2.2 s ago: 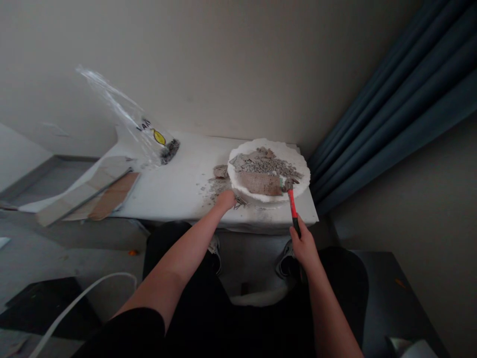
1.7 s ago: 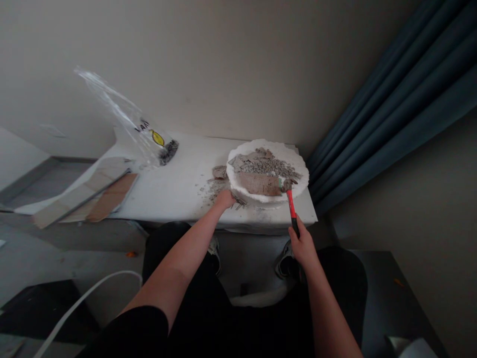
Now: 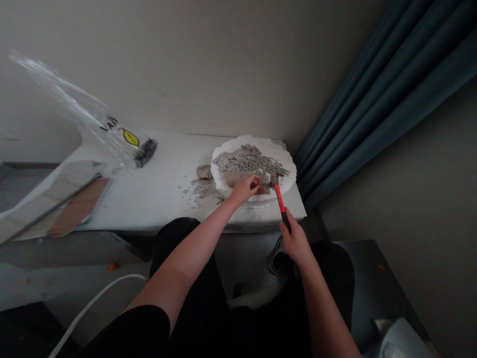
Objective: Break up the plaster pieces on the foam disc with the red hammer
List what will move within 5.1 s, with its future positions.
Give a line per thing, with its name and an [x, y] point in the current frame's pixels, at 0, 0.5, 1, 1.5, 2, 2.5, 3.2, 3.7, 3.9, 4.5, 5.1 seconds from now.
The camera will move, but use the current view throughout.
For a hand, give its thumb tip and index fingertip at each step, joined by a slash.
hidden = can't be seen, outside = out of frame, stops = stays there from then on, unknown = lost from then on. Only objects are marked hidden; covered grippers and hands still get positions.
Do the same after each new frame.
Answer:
red hammer with black grip: [281, 201] [273, 199] [271, 201] [274, 199] [272, 201] [275, 197] [270, 201] [273, 201] [269, 204] stops
left hand: [259, 188]/[261, 181] [261, 188]/[259, 177] [260, 189]/[257, 176] [260, 189]/[258, 176] [260, 189]/[259, 177] [260, 190]/[259, 177] [260, 191]/[258, 177] [251, 183]/[252, 172] [248, 182]/[249, 175] [220, 208]/[219, 206] [222, 202]/[223, 201]
right hand: [281, 225]/[284, 208] [274, 223]/[277, 204] [273, 224]/[276, 206] [277, 224]/[280, 205] [275, 225]/[278, 207] [276, 224]/[279, 205] [274, 226]/[276, 208] [274, 226]/[277, 208] [272, 228]/[275, 210] stops

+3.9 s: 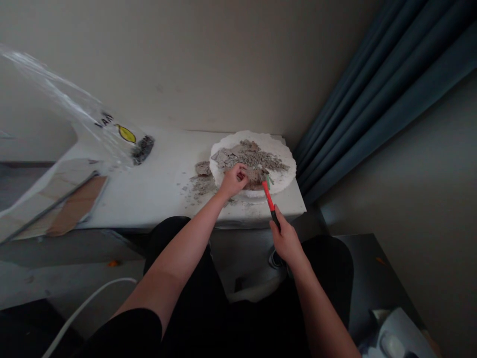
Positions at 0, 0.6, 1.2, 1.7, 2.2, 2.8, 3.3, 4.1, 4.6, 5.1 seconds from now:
red hammer with black grip: [269, 199] [271, 201] [270, 201] [270, 201] [282, 197] [281, 200] [282, 200] [285, 190] [274, 193] [275, 192]
left hand: [248, 178]/[248, 170] [219, 204]/[219, 202] [222, 197]/[222, 197] [212, 181]/[212, 180] [256, 181]/[255, 180] [261, 183]/[260, 182] stops
right hand: [272, 223]/[275, 205] [273, 223]/[276, 207] [272, 224]/[275, 207] [272, 224]/[275, 207] [282, 221]/[286, 206] [283, 222]/[286, 207] [283, 222]/[286, 207] [286, 217]/[289, 198] [277, 215]/[279, 197] [276, 216]/[278, 199]

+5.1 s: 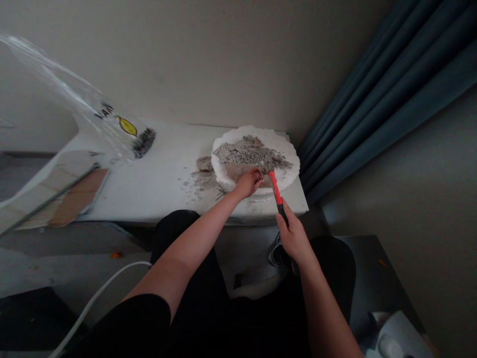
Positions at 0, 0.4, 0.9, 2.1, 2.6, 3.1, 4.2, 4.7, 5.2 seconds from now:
red hammer with black grip: [277, 191] [276, 193] [277, 192] [276, 197] [274, 200] [275, 201] [285, 200] [285, 200] [285, 188]
left hand: [263, 182]/[261, 183] [263, 182]/[262, 182] [264, 183]/[262, 184] [249, 182]/[249, 183] [223, 200]/[223, 196] [219, 188]/[216, 186] [264, 179]/[263, 179] [264, 179]/[264, 179] [265, 181]/[264, 172]
right hand: [278, 216]/[280, 198] [278, 217]/[282, 199] [279, 217]/[282, 199] [276, 221]/[278, 204] [277, 224]/[280, 208] [277, 224]/[279, 208] [286, 222]/[288, 208] [285, 222]/[288, 207] [287, 213]/[289, 193]

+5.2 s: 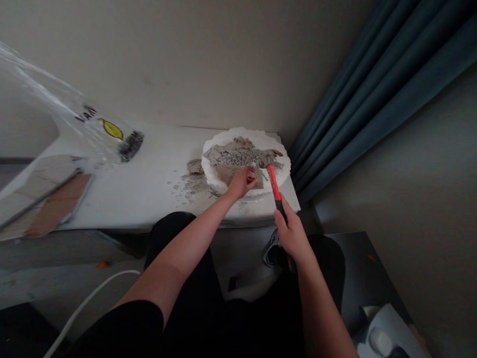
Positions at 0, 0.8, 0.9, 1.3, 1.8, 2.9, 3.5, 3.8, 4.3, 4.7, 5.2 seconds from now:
red hammer with black grip: [275, 188] [273, 189] [268, 193] [268, 195] [269, 193] [276, 201] stops
left hand: [256, 182]/[256, 173] [256, 183]/[254, 173] [256, 183]/[254, 173] [257, 183]/[254, 173] [254, 184]/[253, 171] [211, 192]/[209, 192] [205, 182]/[201, 181] [246, 178]/[245, 177] [257, 181]/[256, 180] [250, 168]/[248, 166] [258, 181]/[257, 180]
right hand: [277, 213]/[280, 193] [272, 216]/[276, 197] [271, 216]/[274, 198] [270, 218]/[274, 201] [270, 219]/[274, 201] [277, 220]/[281, 206] stops

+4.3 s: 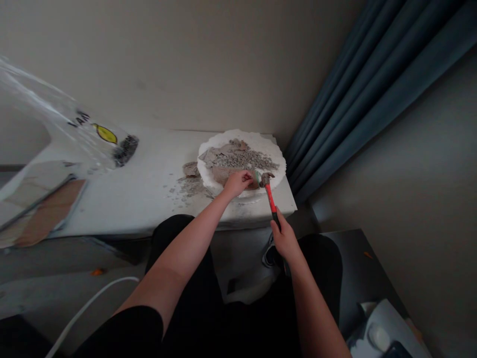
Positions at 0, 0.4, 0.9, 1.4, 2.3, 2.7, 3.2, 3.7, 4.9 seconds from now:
red hammer with black grip: [271, 200] [270, 200] [270, 200] [270, 200] [269, 191] [266, 192] [265, 194] [271, 189] [264, 193]
left hand: [253, 182]/[252, 181] [246, 169]/[243, 168] [254, 182]/[253, 181] [254, 182]/[253, 181] [254, 184]/[252, 174] stops
right hand: [272, 222]/[275, 208] [272, 223]/[275, 208] [272, 222]/[275, 208] [272, 223]/[275, 207] [271, 215]/[273, 197] [268, 216]/[272, 198] [269, 217]/[272, 199] [270, 217]/[273, 198] [265, 220]/[269, 201]

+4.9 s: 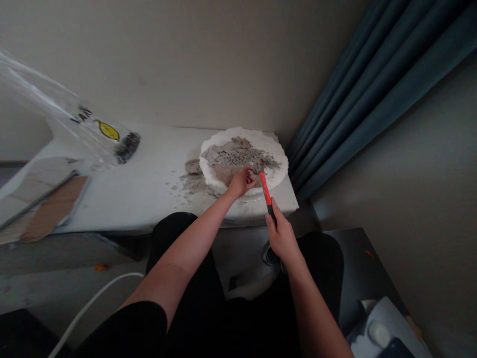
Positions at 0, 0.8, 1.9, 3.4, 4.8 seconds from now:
left hand: [254, 184]/[253, 172] [239, 181]/[240, 175] [212, 194]/[208, 192] [256, 181]/[255, 182] [257, 183]/[255, 182]

